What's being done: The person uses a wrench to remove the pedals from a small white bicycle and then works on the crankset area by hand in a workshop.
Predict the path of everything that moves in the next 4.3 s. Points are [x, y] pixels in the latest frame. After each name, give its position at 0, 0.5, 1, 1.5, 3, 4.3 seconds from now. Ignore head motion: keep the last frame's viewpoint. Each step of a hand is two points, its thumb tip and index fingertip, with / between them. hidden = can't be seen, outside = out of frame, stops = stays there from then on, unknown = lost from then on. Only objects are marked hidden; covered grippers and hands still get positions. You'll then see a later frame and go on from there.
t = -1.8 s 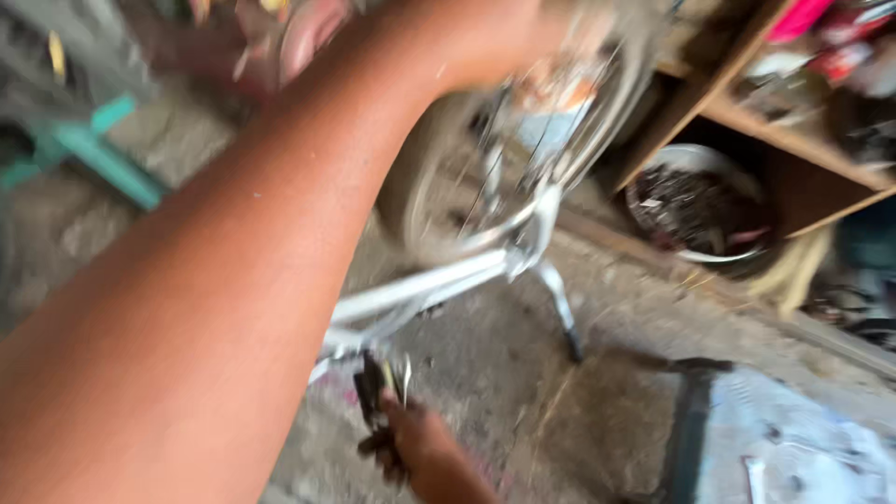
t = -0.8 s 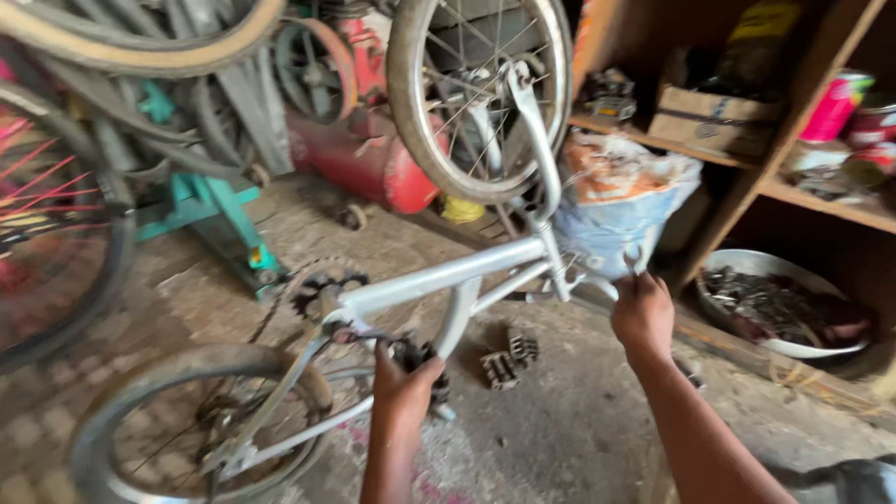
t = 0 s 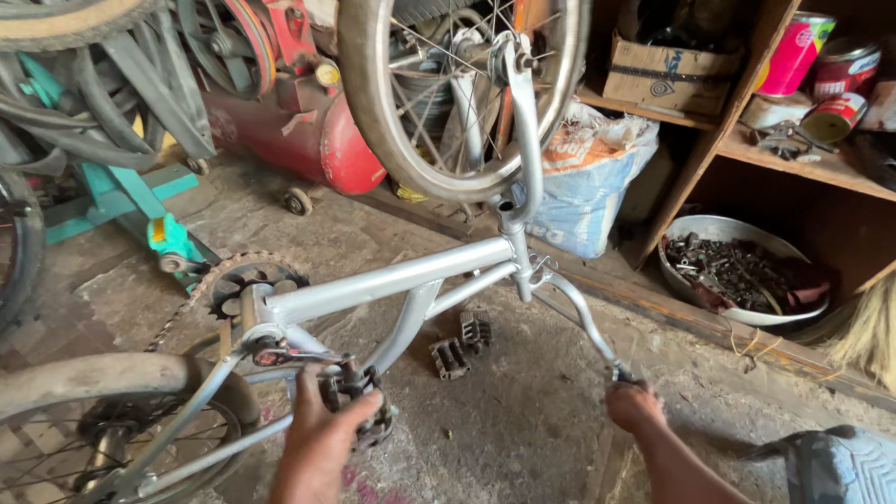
small white bicycle: [413, 277] [423, 282] [424, 275] hidden [557, 212] [597, 202]
black pedal: [357, 402] [374, 406] [346, 380] hidden hidden [506, 233]
steel open-end wrench: [620, 381] [619, 452] outside outside hidden [507, 392]
gray-blue plastic stool: [840, 469] [840, 469] [840, 469] [840, 469] [486, 436] [457, 447]
right hand: [607, 391]/[611, 397] [608, 431]/[614, 437] outside outside [492, 424]/[486, 419] [472, 343]/[478, 345]

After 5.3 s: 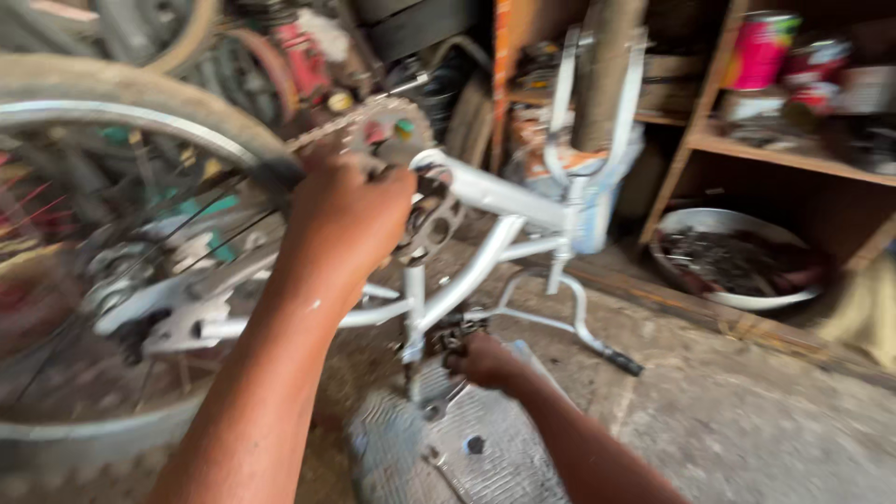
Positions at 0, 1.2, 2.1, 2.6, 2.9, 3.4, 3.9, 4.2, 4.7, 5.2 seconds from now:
small white bicycle: [497, 199] [551, 203] [586, 208] [553, 207] [502, 239] [549, 255] [577, 243] [592, 201] [599, 202] [574, 230]
black pedal: [427, 220] [453, 339] [445, 318] [469, 302] [463, 295] [492, 266] [492, 242] [497, 229] [521, 216] [521, 208]
steel open-end wrench: [451, 395] [626, 17] [633, 139] [503, 162] [449, 215] [471, 215] [473, 174] [497, 131] [552, 33] [545, 108]
left hand: [399, 171]/[387, 201] [445, 301]/[431, 286] [435, 283]/[430, 275] [462, 280]/[432, 252] [471, 285]/[432, 254] [499, 261]/[458, 221] [492, 226]/[442, 188] [503, 218]/[454, 174] [522, 197]/[465, 156] [501, 169]/[460, 148]
right hand: [454, 361]/[461, 365] [574, 42]/[618, 10] [628, 167]/[621, 151] [548, 161]/[532, 149] [492, 193]/[469, 188] [514, 194]/[460, 205] [507, 179]/[484, 158] [496, 146]/[487, 132] outside [375, 71]/[416, 154]

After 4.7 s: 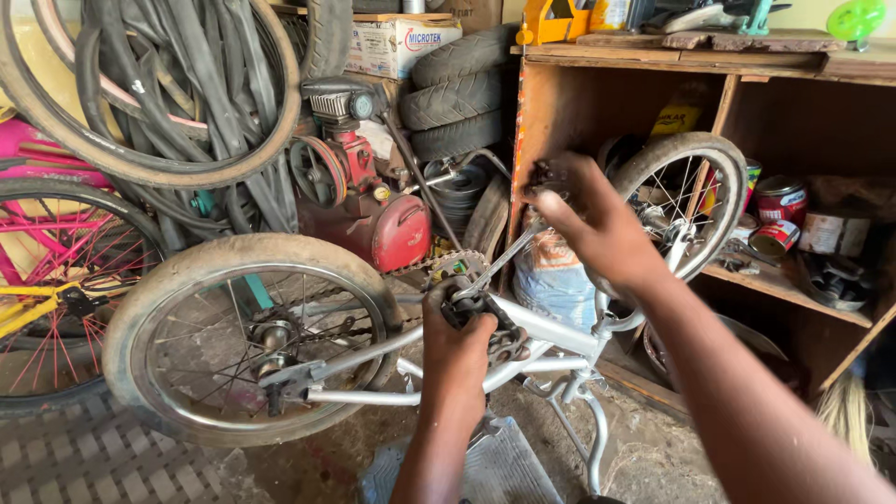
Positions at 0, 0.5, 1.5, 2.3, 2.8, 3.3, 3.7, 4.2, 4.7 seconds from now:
small white bicycle: [539, 329] [520, 345] [502, 335] [550, 325] [533, 338] [522, 347] [557, 338] [555, 341] [553, 329]
black pedal: [490, 329] [490, 324] [491, 314] [502, 302] [505, 307] [514, 309] [521, 310] [521, 314] [523, 306]
steel open-end wrench: [504, 258] [509, 273] [515, 294] [524, 46] [523, 276] [534, 253] [545, 230] [532, 258] [643, 273]
left hand: [491, 319]/[462, 283] [479, 303]/[460, 276] [503, 310]/[475, 276] [508, 304]/[482, 268] [516, 305]/[490, 274] [518, 302]/[492, 267] [527, 307]/[480, 272] [528, 309]/[491, 273] [462, 281]/[471, 253]
right hand: [528, 207]/[532, 175] [415, 242]/[431, 281] [543, 270]/[528, 273] [489, 79]/[509, 25] [557, 251]/[551, 254] [450, 282]/[427, 261] [566, 183]/[572, 178] [551, 231]/[549, 217] [578, 274]/[596, 257]

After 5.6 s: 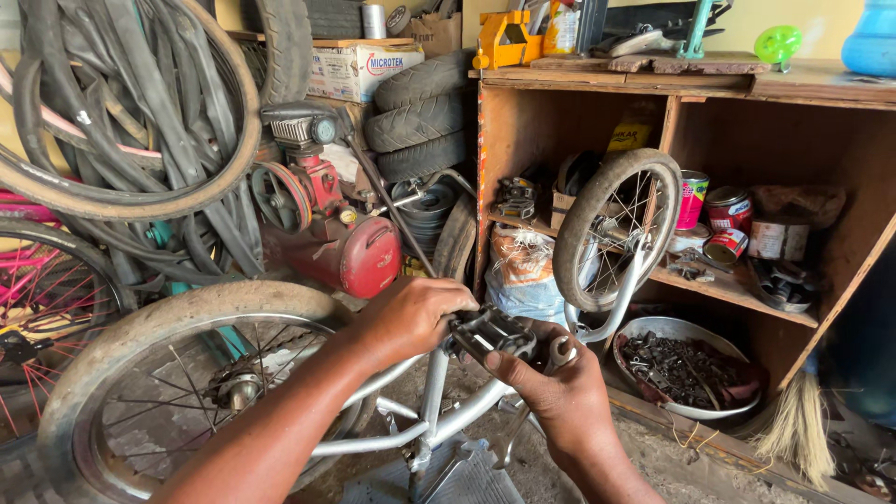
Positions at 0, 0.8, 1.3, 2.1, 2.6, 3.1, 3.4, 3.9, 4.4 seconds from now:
small white bicycle: [497, 371] [499, 368] [502, 364] [513, 354] [519, 354] stops
black pedal: [497, 337] [507, 334] [511, 329] [542, 327] [551, 331] [557, 332] [551, 330] [546, 336] [556, 331]
steel open-end wrench: [539, 392] [536, 404] [548, 397] [574, 394] [583, 400] [585, 397] [586, 394] [583, 411] [587, 409]
left hand: [441, 314]/[474, 304] [454, 312]/[485, 301] [479, 298]/[496, 292] [515, 297]/[523, 292] [523, 295]/[529, 289] stops
right hand: [495, 362]/[513, 333] [515, 355]/[539, 333] [523, 346]/[544, 324] [556, 349]/[576, 327] [557, 353]/[579, 326] [557, 357]/[581, 329] [560, 356]/[581, 331] [566, 353]/[587, 333] [571, 357]/[590, 334]

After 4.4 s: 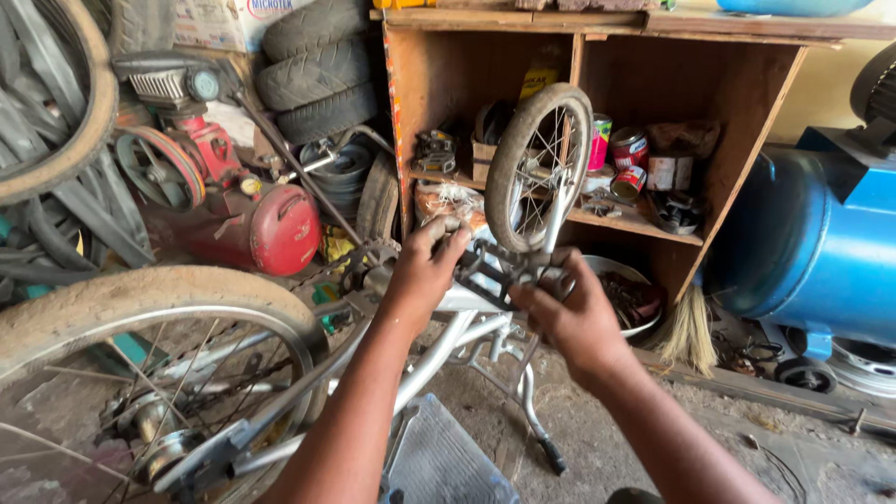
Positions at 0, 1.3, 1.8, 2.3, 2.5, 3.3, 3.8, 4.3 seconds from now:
black pedal: [496, 274] [504, 278] [496, 278] [496, 279] [530, 283] [451, 453] [452, 461] [452, 461]
steel open-end wrench: [532, 343] [539, 348] [540, 344] [533, 344] [541, 361] hidden hidden hidden
left hand: [462, 239]/[465, 238] [464, 254]/[474, 243] [464, 248]/[470, 243] [460, 238]/[462, 255] [419, 243]/[454, 254] [450, 432]/[443, 438] [441, 384]/[432, 384] [384, 400]/[361, 388]
right hand: [513, 297]/[528, 272] [518, 292]/[534, 263] [519, 291]/[535, 262] [529, 299]/[530, 281] [558, 302]/[557, 283] [465, 429]/[465, 420] [603, 451]/[608, 440] [606, 471]/[610, 457]

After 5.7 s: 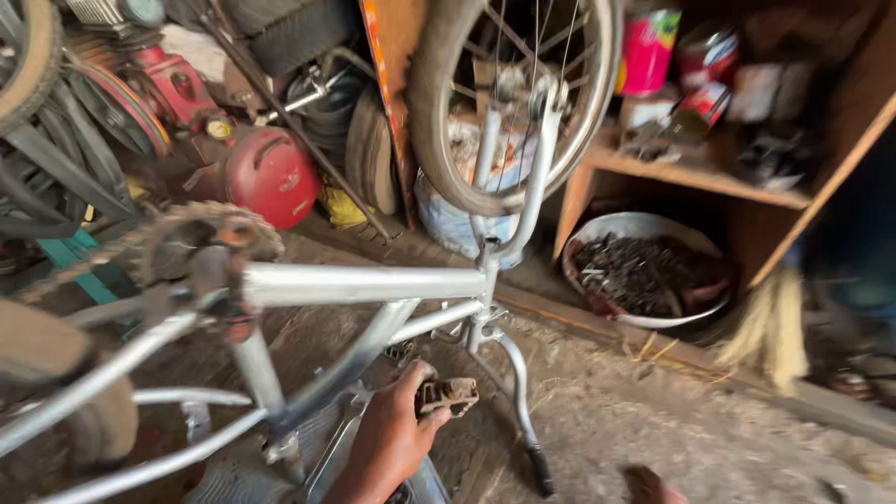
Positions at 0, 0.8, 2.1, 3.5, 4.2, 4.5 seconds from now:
rusty metal pedal: [445, 396] [349, 304] [313, 281] [302, 291] stops
left hand: [450, 408]/[434, 371] [193, 260]/[187, 201] [243, 264]/[266, 215] [248, 254]/[278, 198] [244, 260]/[277, 214] [236, 259]/[254, 201]
right hand: [613, 457]/[617, 435] [341, 339]/[390, 325] [288, 313]/[354, 322] [323, 338]/[329, 343] [285, 355]/[334, 323] [313, 381]/[365, 343]

